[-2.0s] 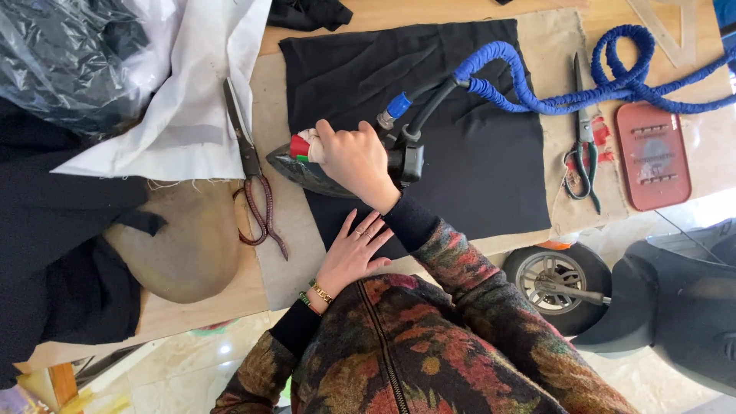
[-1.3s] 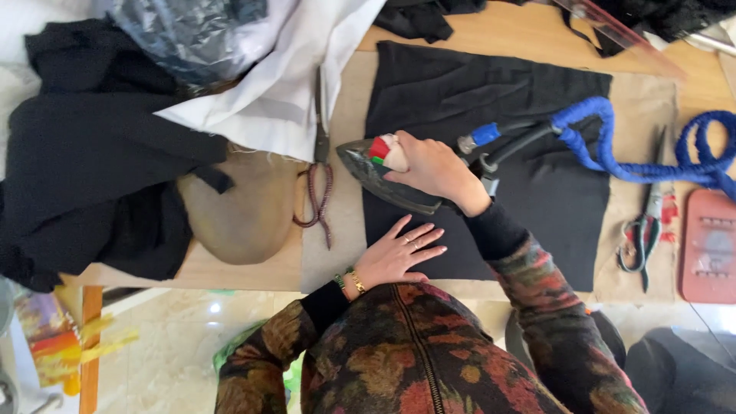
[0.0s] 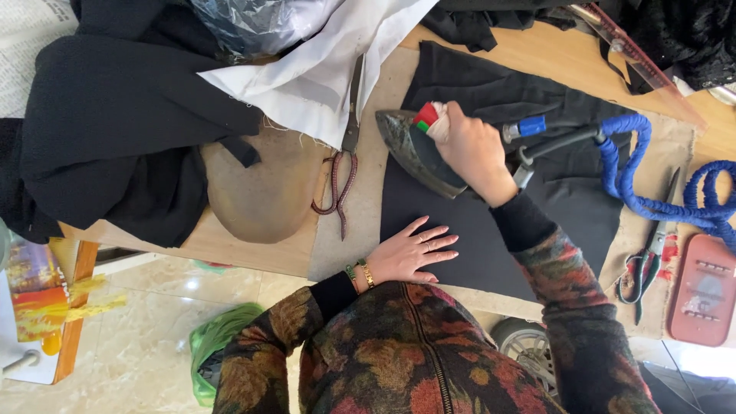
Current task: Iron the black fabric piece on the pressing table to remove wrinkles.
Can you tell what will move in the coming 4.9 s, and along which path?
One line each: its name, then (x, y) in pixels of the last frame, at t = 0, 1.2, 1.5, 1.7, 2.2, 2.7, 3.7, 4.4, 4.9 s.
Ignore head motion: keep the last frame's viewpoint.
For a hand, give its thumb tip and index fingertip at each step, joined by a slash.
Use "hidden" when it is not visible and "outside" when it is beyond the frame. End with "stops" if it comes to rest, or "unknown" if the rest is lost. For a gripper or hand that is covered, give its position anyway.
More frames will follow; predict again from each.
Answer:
steam iron with red handle and blue hose: (443, 151) (447, 142) (450, 140) (449, 139) (448, 142) (446, 142) (448, 140) stops
left hand: (439, 281)/(457, 253) (438, 247)/(445, 221) (419, 228)/(424, 221) (440, 228)/(447, 207) (532, 244)/(519, 218) (518, 241)/(498, 206) (533, 250)/(517, 215) (451, 236)/(452, 213) (427, 223)/(421, 190)
right hand: (442, 140)/(448, 113) (433, 128)/(453, 99) (432, 131)/(455, 98) (430, 129)/(453, 96) (430, 130)/(452, 102) (430, 131)/(450, 105) (430, 132)/(450, 104) (438, 132)/(446, 102) (439, 124)/(453, 93)

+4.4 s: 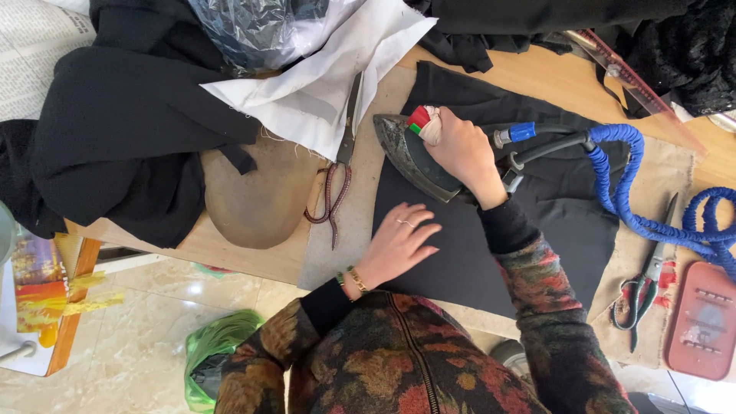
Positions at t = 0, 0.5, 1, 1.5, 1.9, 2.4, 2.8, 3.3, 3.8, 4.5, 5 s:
steam iron with red handle and blue hose: (437, 155) (438, 150) (448, 185) (461, 134) (456, 114) stops
left hand: (438, 248)/(439, 226) (416, 234)/(411, 202) (401, 220)/(392, 217) (404, 222)/(393, 218) (412, 226)/(402, 199) (427, 215)/(420, 177) stops
right hand: (428, 146)/(437, 118) (429, 139)/(444, 109) (441, 176)/(451, 152) (458, 117)/(472, 98) (450, 96)/(467, 77) (453, 88)/(470, 80) (452, 86)/(470, 78) (445, 92)/(462, 74) (444, 95)/(457, 73) (442, 97)/(451, 78) (441, 99)/(452, 80)

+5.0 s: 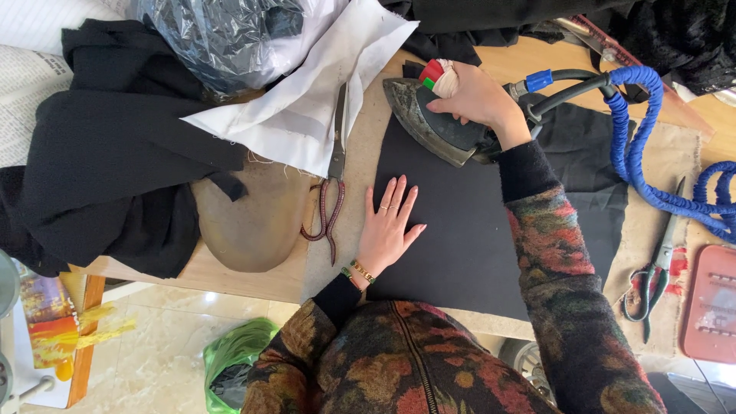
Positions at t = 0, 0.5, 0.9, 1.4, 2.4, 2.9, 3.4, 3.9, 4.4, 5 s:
steam iron with red handle and blue hose: (449, 118) (451, 114) (451, 135) (455, 159) (466, 182) (528, 242) (539, 168) (542, 164) stops
left hand: (425, 224)/(416, 187) (425, 225)/(416, 187) (424, 224)/(409, 185) (422, 222)/(411, 186) (421, 216)/(405, 186) (423, 217)/(406, 184) (457, 212)/(444, 177) stops
right hand: (428, 107)/(438, 86) (440, 93)/(453, 78) (442, 122)/(445, 107) (436, 151)/(452, 128) (455, 171)/(465, 152) (519, 236)/(538, 219) (533, 148)/(555, 133) (532, 146)/(556, 126) (526, 146)/(547, 131) (527, 145)/(554, 125)

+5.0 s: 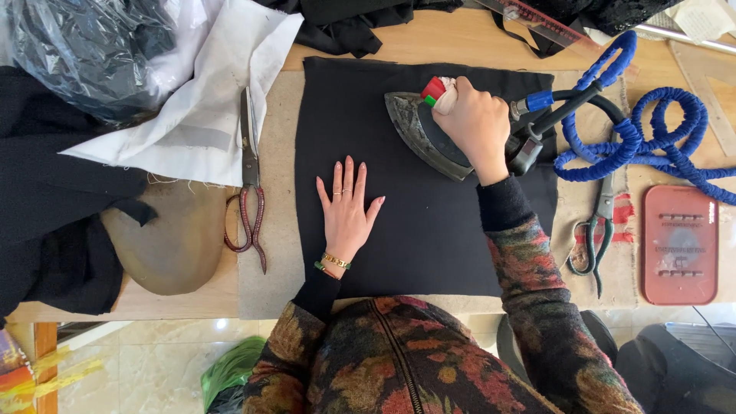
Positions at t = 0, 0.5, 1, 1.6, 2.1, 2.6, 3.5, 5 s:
green-handled scissors: (605, 209) (605, 209) (605, 209) (605, 209) (605, 209) (605, 209) (605, 209) (629, 146)
right hand: (436, 118)/(457, 93) (436, 118)/(457, 92) (436, 116)/(457, 94) (431, 114)/(450, 91) (432, 115)/(451, 91) (437, 103)/(458, 100) (565, 212)/(592, 206) (617, 178)/(638, 170)

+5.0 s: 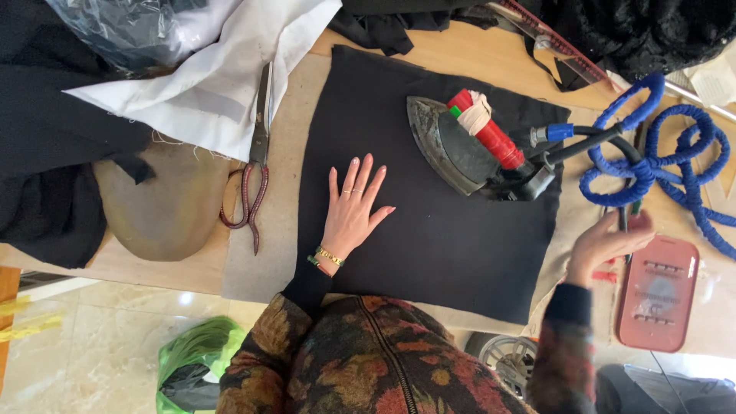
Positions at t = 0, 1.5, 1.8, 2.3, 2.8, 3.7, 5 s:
steam iron with red handle and blue hose: (469, 146) (469, 146) (469, 146) (464, 147) (467, 142) (507, 253) (548, 179)
left hand: (394, 206)/(384, 166) (451, 267)/(480, 242) (418, 225)/(408, 192) (414, 223)/(406, 188) (414, 222)/(407, 187) (412, 218)/(400, 184) (411, 218)/(399, 183)
right hand: (616, 218)/(638, 214) (437, 275)/(449, 252) (473, 164)/(509, 125) (454, 139)/(471, 111) (456, 128)/(476, 104) (517, 254)/(522, 235) (550, 155)/(563, 166)

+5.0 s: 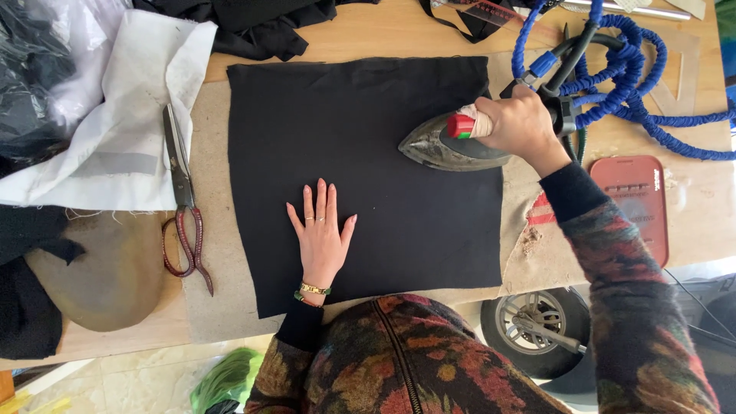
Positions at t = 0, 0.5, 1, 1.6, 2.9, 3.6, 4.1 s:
steam iron with red handle and blue hose: (477, 138) (476, 125) (500, 200) (462, 183) (441, 165) (437, 158) (437, 154)
left hand: (355, 216)/(333, 185) (355, 215)/(332, 186) (355, 216)/(333, 186) (355, 215)/(334, 185) (364, 216)/(347, 185) (380, 229)/(371, 194) (368, 220)/(355, 188)
right hand: (470, 113)/(486, 121) (480, 101)/(494, 101) (505, 192)/(511, 179) (468, 162)/(473, 163) (448, 143)/(449, 140) (443, 147)/(447, 132) (448, 143)/(450, 129)

